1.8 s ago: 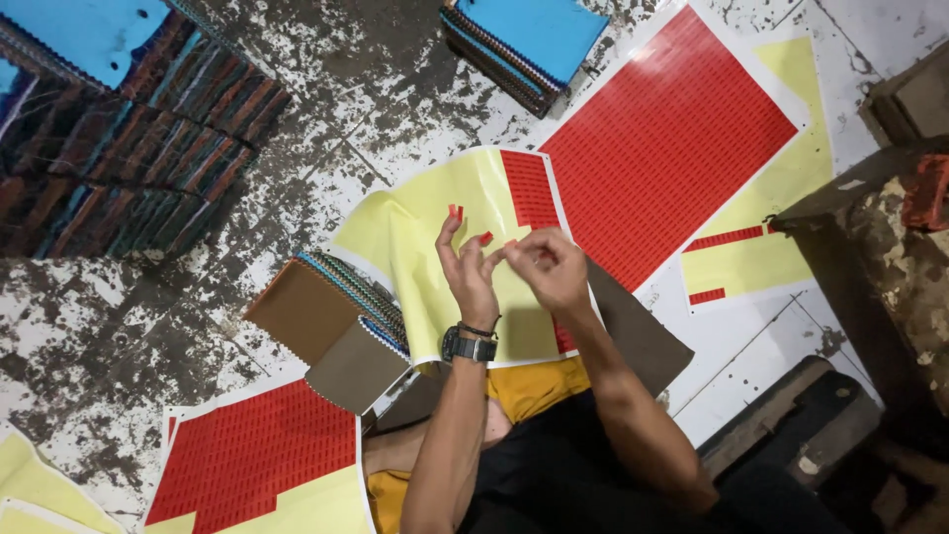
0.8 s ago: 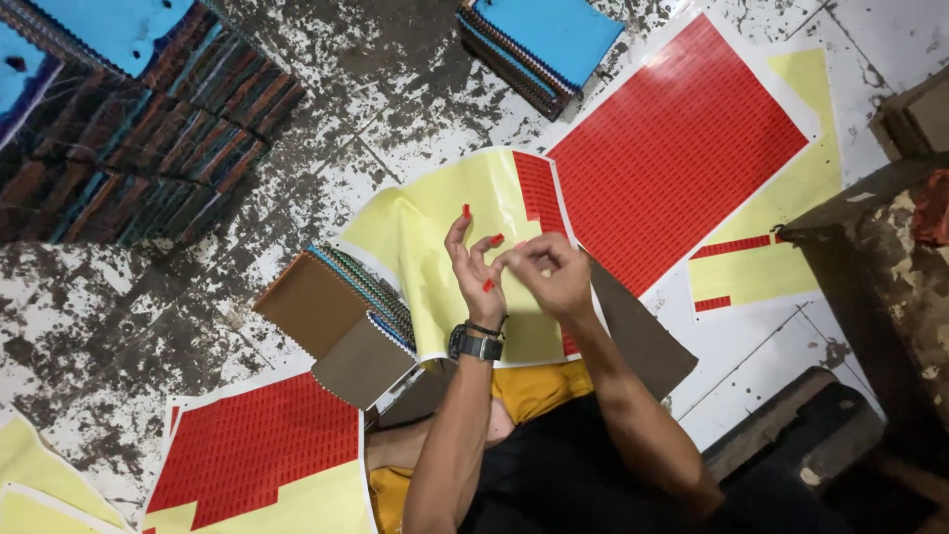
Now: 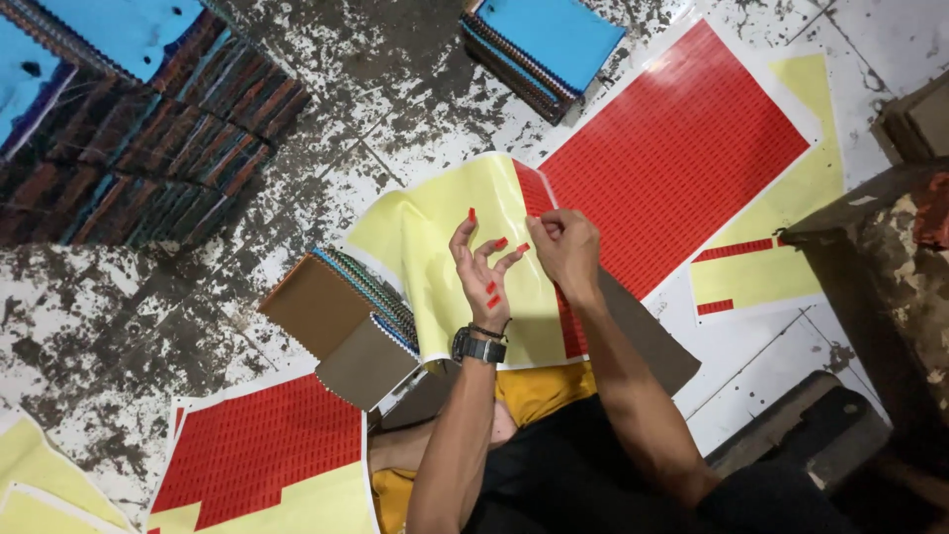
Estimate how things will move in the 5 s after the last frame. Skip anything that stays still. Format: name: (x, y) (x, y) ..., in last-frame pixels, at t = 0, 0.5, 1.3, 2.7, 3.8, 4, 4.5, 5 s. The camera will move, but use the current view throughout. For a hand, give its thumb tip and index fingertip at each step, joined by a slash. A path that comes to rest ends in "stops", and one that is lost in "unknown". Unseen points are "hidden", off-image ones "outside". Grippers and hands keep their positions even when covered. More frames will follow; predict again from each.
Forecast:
multicolored fabric swatch book: (344, 326) (344, 326) (344, 326) (342, 346) (344, 338) (326, 351) (350, 333) (349, 336)
small red sticker: (523, 248) (523, 246) (304, 337) (263, 309) hidden hidden hidden hidden
small red sticker: (501, 243) (503, 242) (277, 327) hidden (235, 339) (247, 324) (276, 304) (271, 305)
small red sticker: (472, 214) (473, 213) (262, 315) hidden hidden hidden hidden hidden
small red sticker: (491, 288) (491, 283) (309, 396) hidden hidden hidden hidden hidden
small red sticker: (492, 301) (494, 298) (317, 413) hidden hidden hidden hidden hidden
left hand: (463, 246)/(472, 220) (463, 244)/(473, 219) (253, 358)/(305, 336) (265, 354)/(258, 327) (247, 357)/(224, 333) (255, 348)/(236, 324) (255, 350)/(240, 325) (259, 341)/(268, 321)
right hand: (531, 224)/(543, 221) (492, 317)/(499, 303) (323, 335)/(315, 331) (288, 312)/(284, 311) (307, 324)/(303, 321) (266, 333)/(260, 321) (286, 307)/(283, 304) (293, 302)/(294, 293)

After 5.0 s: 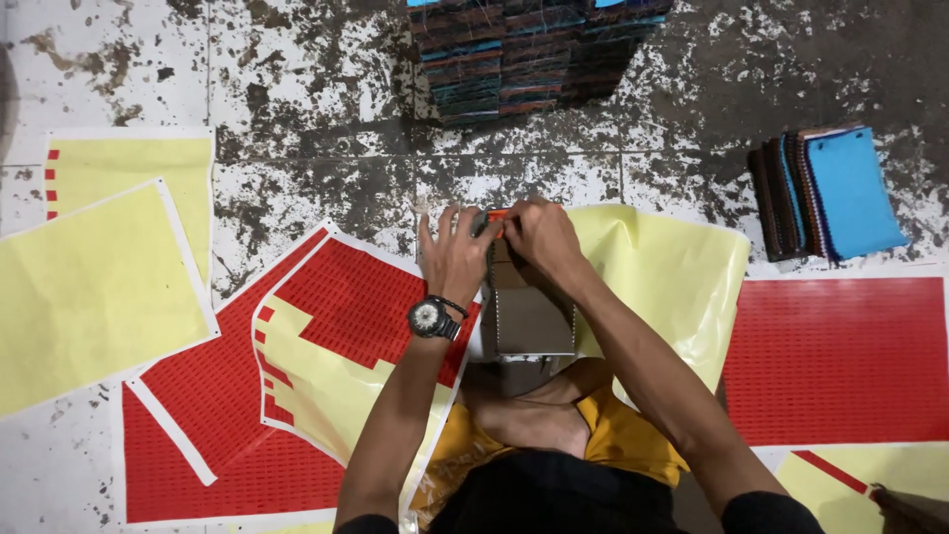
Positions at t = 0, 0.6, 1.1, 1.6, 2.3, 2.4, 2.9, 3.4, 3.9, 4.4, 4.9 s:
small red sticker: hidden (484, 227) (503, 217) (496, 216) hidden hidden hidden hidden hidden hidden hidden
small red sticker: hidden (467, 275) hidden hidden (460, 273) (458, 272) hidden hidden hidden (464, 270) (491, 257)
small red sticker: hidden (463, 282) hidden hidden (455, 282) (453, 281) hidden hidden hidden (461, 277) (489, 264)
left hand: (478, 235)/(496, 226) (466, 241)/(475, 205) (485, 238)/(495, 206) (479, 231)/(496, 221) (455, 234)/(458, 207) (461, 237)/(466, 205) (469, 234)/(480, 207) (477, 240)/(493, 226) (472, 243)/(488, 222) (460, 232)/(470, 212) (496, 195)/(507, 192)
right hand: (506, 225)/(508, 220) (513, 253)/(516, 237) (507, 232)/(504, 228) (505, 229)/(508, 228) (514, 241)/(520, 239) (511, 259)/(516, 242) (507, 225)/(505, 223) (505, 227)/(504, 225) (513, 219)/(518, 218) (511, 220)/(520, 221) (506, 241)/(501, 237)

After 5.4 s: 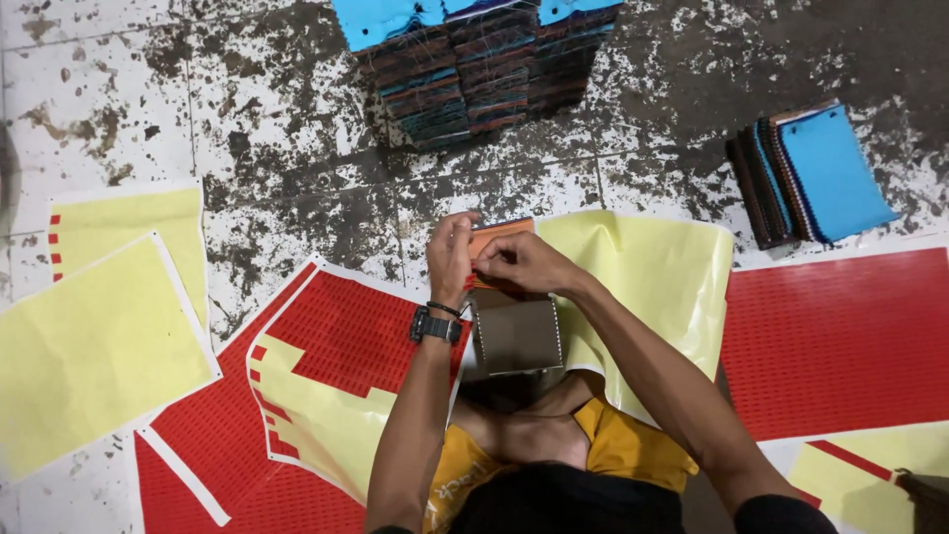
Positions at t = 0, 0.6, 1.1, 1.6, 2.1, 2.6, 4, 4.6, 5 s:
small red sticker: (472, 276) (472, 240) (472, 235) hidden hidden hidden hidden hidden hidden
small red sticker: (469, 285) hidden hidden (456, 275) (474, 250) (471, 234) hidden hidden hidden
left hand: (464, 218)/(476, 215) (444, 255)/(459, 247) (458, 257)/(471, 245) (446, 232)/(453, 212) (428, 228)/(430, 217) (459, 256)/(470, 244) (427, 230)/(429, 219) (452, 252)/(468, 242) (455, 256)/(469, 242)
right hand: (476, 269)/(473, 267) (481, 247)/(481, 248) (493, 238)/(488, 228) (482, 282)/(478, 271) (483, 256)/(478, 251) (481, 247)/(481, 245) (484, 240)/(485, 240) (479, 244)/(481, 244) (491, 242)/(496, 241)

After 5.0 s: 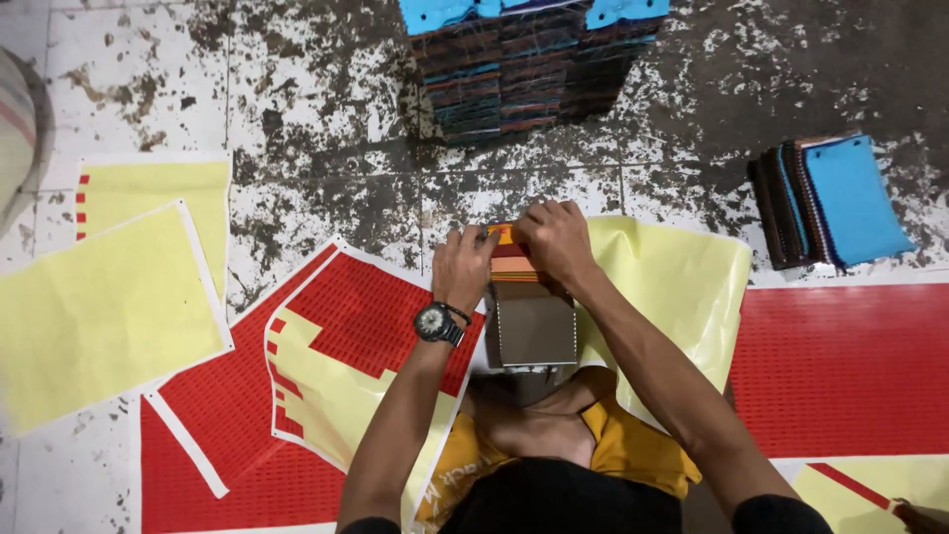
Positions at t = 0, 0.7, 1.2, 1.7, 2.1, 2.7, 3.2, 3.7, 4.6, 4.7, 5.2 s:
yellow backing sheet with red stickers: (660, 307) (660, 307) (660, 307) (660, 307) (660, 307) (632, 309) (629, 341) (632, 333) (634, 337) stops
left hand: (483, 248)/(497, 235) (492, 230)/(504, 234) (482, 225)/(503, 218) (500, 260)/(511, 223) (512, 253)/(515, 243) (738, 347)/(761, 312) (710, 355)/(710, 322) (714, 331)/(714, 312) (726, 330)/(715, 298) (723, 334)/(713, 302) (720, 331)/(711, 289)
right hand: (519, 238)/(524, 237) (523, 265)/(509, 233) (522, 253)/(518, 239) (532, 359)/(529, 354) (532, 354)/(534, 338) (742, 360)/(745, 347) (716, 327)/(733, 328) (727, 323)/(737, 325) (720, 336)/(728, 328) (723, 343)/(728, 330) (722, 326)/(731, 320)

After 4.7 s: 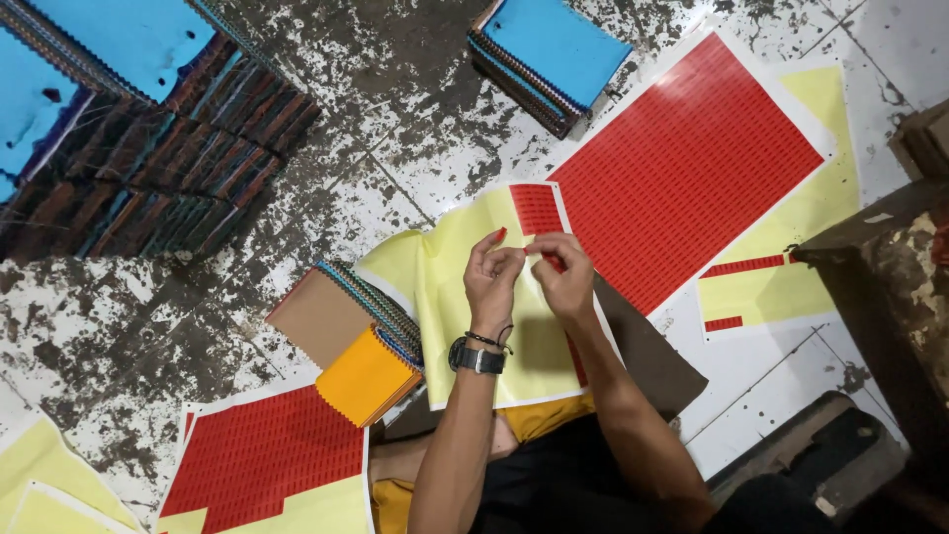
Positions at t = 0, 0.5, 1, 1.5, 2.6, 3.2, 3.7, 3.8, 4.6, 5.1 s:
small red sticker: (498, 233) (494, 233) (497, 242) (500, 252) (506, 232) (502, 241) (504, 233) (500, 236) (460, 233) (245, 343)
small red sticker: hidden (488, 224) (481, 223) (487, 223) (493, 215) (492, 225) (469, 214) (465, 219) (428, 226) hidden
small red sticker: hidden hidden hidden hidden (527, 248) (523, 252) (524, 249) (522, 250) (482, 246) (259, 356)
left hand: (525, 256)/(503, 232) (518, 257)/(488, 226) (512, 254)/(479, 222) (513, 258)/(486, 224) (526, 248)/(492, 216) (521, 254)/(491, 227) (458, 238)/(467, 214) (454, 240)/(464, 218) (400, 254)/(420, 221) (220, 374)/(256, 348)
right hand: (533, 261)/(529, 247) (523, 247)/(527, 236) (525, 230)/(542, 224) (529, 230)/(548, 224) (538, 223)/(546, 218) (537, 227)/(544, 225) (487, 301)/(497, 293) (482, 298)/(498, 275) (487, 278)/(495, 270) (300, 348)/(287, 334)

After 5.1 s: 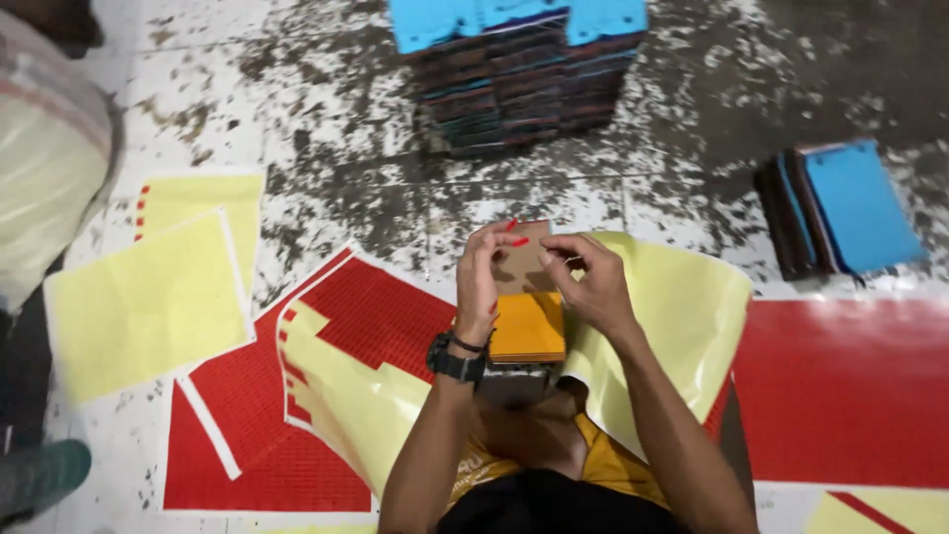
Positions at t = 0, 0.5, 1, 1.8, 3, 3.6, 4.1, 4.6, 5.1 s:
small red sticker: (512, 225) hidden hidden hidden (491, 235) (492, 235) hidden hidden hidden
small red sticker: (520, 240) (495, 243) (488, 239) (488, 239) hidden hidden hidden hidden hidden
left hand: (485, 232)/(513, 235) (459, 251)/(446, 225) (465, 266)/(475, 252) (463, 263)/(471, 234) (469, 252)/(484, 245) (465, 255)/(477, 240) (467, 259)/(474, 224) (468, 262)/(473, 230) (470, 258)/(487, 244)
right hand: (541, 259)/(543, 242) (502, 250)/(502, 244) (494, 245)/(491, 242) (502, 240)/(498, 240) (501, 252)/(502, 250) (504, 242)/(506, 239) (495, 259)/(491, 253) (500, 245)/(501, 243) (500, 249)/(500, 246)

